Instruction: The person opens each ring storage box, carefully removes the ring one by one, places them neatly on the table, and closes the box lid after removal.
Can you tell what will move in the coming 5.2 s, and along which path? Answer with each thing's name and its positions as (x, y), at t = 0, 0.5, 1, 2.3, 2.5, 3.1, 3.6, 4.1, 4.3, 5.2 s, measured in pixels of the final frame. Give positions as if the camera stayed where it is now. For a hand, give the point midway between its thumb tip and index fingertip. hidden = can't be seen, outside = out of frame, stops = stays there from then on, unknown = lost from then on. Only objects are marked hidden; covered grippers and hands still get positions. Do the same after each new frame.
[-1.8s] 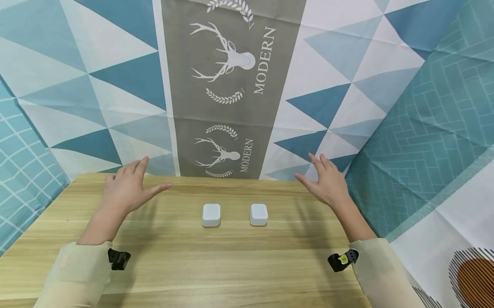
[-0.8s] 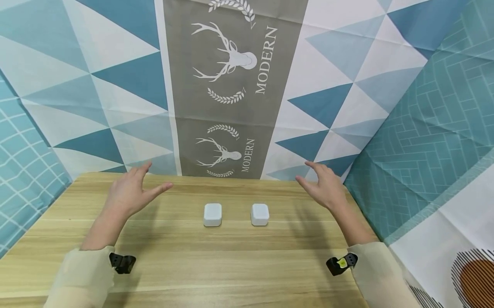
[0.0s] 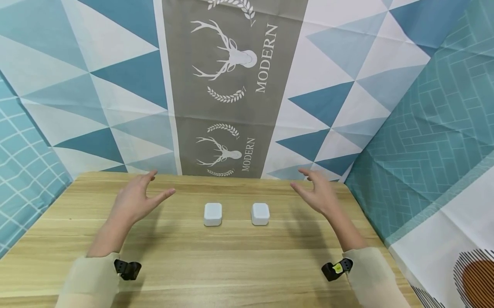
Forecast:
left hand: (157, 180) (160, 184) (161, 188) (170, 195) (171, 196) (175, 198) (179, 199) (183, 201) (185, 202) (191, 206)
right hand: (291, 177) (285, 182) (280, 186) (263, 194) (261, 195) (254, 198) (248, 200) (240, 203) (237, 203) (226, 206)

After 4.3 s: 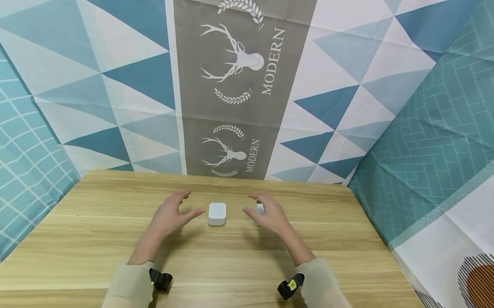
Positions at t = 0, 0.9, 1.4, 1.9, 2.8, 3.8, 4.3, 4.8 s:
left hand: (191, 201) (197, 205) (199, 209) (204, 213) (207, 217) (210, 217) stops
right hand: (242, 203) (231, 206) (227, 210) (222, 212) (218, 214) (213, 214) stops

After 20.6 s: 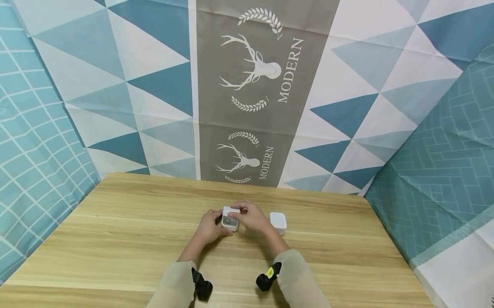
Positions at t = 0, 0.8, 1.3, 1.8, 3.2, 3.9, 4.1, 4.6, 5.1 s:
right hand: (224, 213) (224, 211) (224, 209) (225, 205) (236, 202) (237, 205) (237, 206) (236, 208) (234, 211)

